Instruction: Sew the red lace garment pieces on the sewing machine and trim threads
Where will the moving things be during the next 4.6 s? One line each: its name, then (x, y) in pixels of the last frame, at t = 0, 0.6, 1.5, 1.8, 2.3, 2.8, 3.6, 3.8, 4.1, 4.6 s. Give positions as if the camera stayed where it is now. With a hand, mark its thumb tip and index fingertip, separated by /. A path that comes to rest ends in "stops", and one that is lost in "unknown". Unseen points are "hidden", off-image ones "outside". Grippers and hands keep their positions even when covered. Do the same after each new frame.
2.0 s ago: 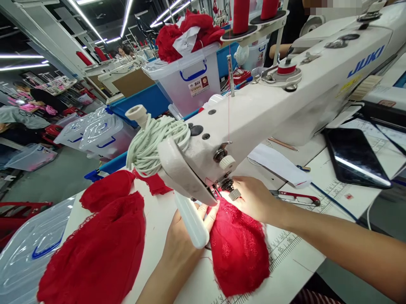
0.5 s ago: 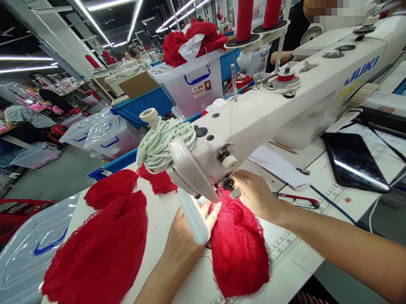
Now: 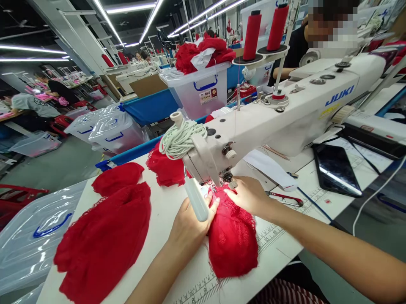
red lace garment piece: (232, 236) (221, 258) (228, 251) (228, 250) (230, 250) (230, 247) (229, 245) (229, 244) (229, 245) (233, 246)
left hand: (204, 208)/(217, 200) (219, 243)/(226, 248) (212, 219)/(216, 226) (212, 221)/(213, 229) (220, 224)/(219, 232) (215, 217)/(216, 220) (215, 217)/(214, 209) (215, 217)/(213, 212) (218, 220)/(209, 222) (222, 231)/(224, 221)
right hand: (228, 188)/(230, 193) (219, 279)/(219, 280) (235, 233)/(228, 236) (239, 231)/(232, 233) (233, 227)/(226, 228) (232, 222)/(233, 231) (230, 220)/(227, 225) (228, 221)/(226, 223) (228, 221)/(226, 223) (231, 222)/(230, 230)

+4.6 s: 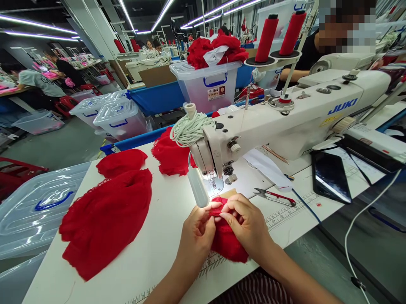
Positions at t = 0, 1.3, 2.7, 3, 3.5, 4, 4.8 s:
red lace garment piece: (226, 232) (230, 233) (225, 234) (224, 234) (224, 234) (229, 235) (237, 243)
red-handled thread snips: (277, 198) (275, 196) (232, 215) (231, 214) (231, 215) (237, 214) (255, 205)
left hand: (217, 218)/(220, 210) (220, 210)/(222, 214) (220, 212)/(221, 215) (220, 213)/(220, 214) (220, 212)/(221, 212) (225, 215)/(226, 219) (235, 233)/(231, 215)
right hand: (227, 212)/(225, 218) (252, 195)/(247, 191) (234, 215)/(230, 208) (233, 215)/(230, 209) (234, 214)/(231, 215) (239, 213)/(233, 215) (243, 199)/(242, 209)

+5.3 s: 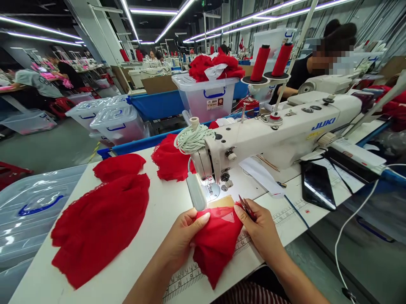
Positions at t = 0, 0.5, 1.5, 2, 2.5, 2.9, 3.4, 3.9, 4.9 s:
red lace garment piece: (217, 241) (218, 240) (212, 244) (219, 239) (161, 247) (98, 143) (174, 163) stops
red-handled thread snips: (247, 209) (251, 207) outside (230, 213) (236, 218) (240, 223) (229, 225) (221, 227) (246, 217)
red lace garment piece: (101, 226) (101, 226) (101, 226) (101, 226) (101, 226) (101, 226) (101, 226) (101, 226) (68, 230)
left hand: (210, 213)/(203, 229) (212, 222)/(205, 230) (209, 218)/(198, 218) (201, 205)/(200, 215) (155, 194)/(153, 194) (84, 92)/(85, 102) (182, 142)/(179, 137) (137, 162)/(140, 163) (21, 197)/(26, 203)
right hand: (237, 206)/(243, 221) (242, 203)/(240, 212) (217, 286)/(201, 291) (220, 210)/(224, 219) (226, 213)/(226, 216) (227, 216)/(226, 216) unknown

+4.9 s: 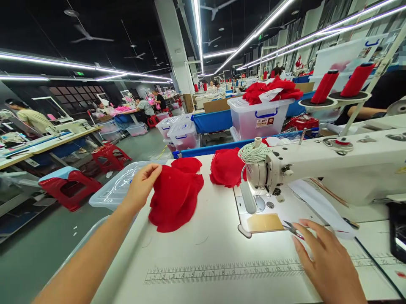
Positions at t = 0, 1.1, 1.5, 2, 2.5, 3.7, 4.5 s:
red-handled thread snips: (297, 231) (316, 231) stops
red lace garment piece: (171, 193) (269, 251) (271, 244) (274, 242) (271, 235) (264, 228) (264, 227)
left hand: (165, 167)/(163, 171) (259, 229)/(253, 227) (255, 212)/(251, 223) (264, 224)/(265, 232) (262, 218)/(264, 224) (262, 218)/(264, 223) (261, 218)/(261, 222)
right hand: (298, 237)/(293, 224) (265, 216)/(264, 231) (272, 207)/(273, 219) (273, 207)/(270, 215) (273, 220)/(277, 223) (270, 222)/(267, 230) (269, 220)/(268, 229)

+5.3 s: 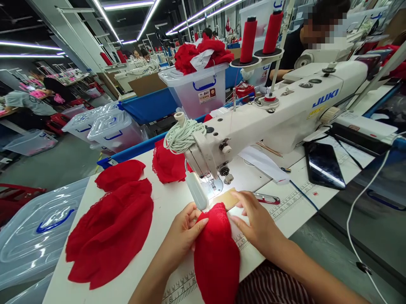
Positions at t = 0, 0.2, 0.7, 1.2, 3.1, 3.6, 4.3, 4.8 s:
red lace garment piece: (216, 252) (218, 251) (224, 247) (227, 247) hidden (189, 264) (179, 277) (210, 263)
red lace garment piece: (111, 232) (111, 232) (111, 232) (111, 232) (120, 229) (72, 180) outside outside
left hand: (213, 217)/(206, 215) (211, 216)/(208, 214) (212, 219)/(212, 219) (211, 212)/(211, 218) (93, 172)/(91, 172) (39, 148)/(52, 146) (161, 295)/(178, 287) (134, 281)/(144, 281)
right hand: (237, 212)/(228, 197) (227, 215)/(222, 213) (223, 210)/(218, 201) (224, 203)/(218, 199) unknown

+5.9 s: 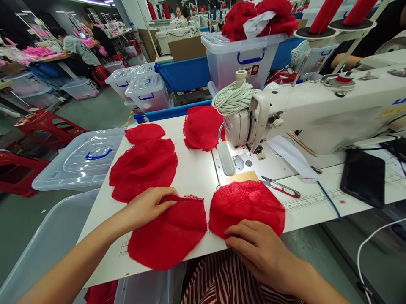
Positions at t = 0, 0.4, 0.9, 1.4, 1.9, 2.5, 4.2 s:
red lace garment piece: (247, 211) (250, 208) (219, 208) (189, 233) (187, 225) (187, 223) (155, 221)
red lace garment piece: (168, 232) (206, 235) (280, 240) (264, 213) (266, 205) (264, 205) (222, 201)
right hand: (238, 243)/(225, 245) (242, 273)/(227, 233) (297, 227)/(278, 219) (277, 207)/(266, 193) (264, 192)/(260, 180) (245, 224)/(233, 220) (213, 218)/(209, 218)

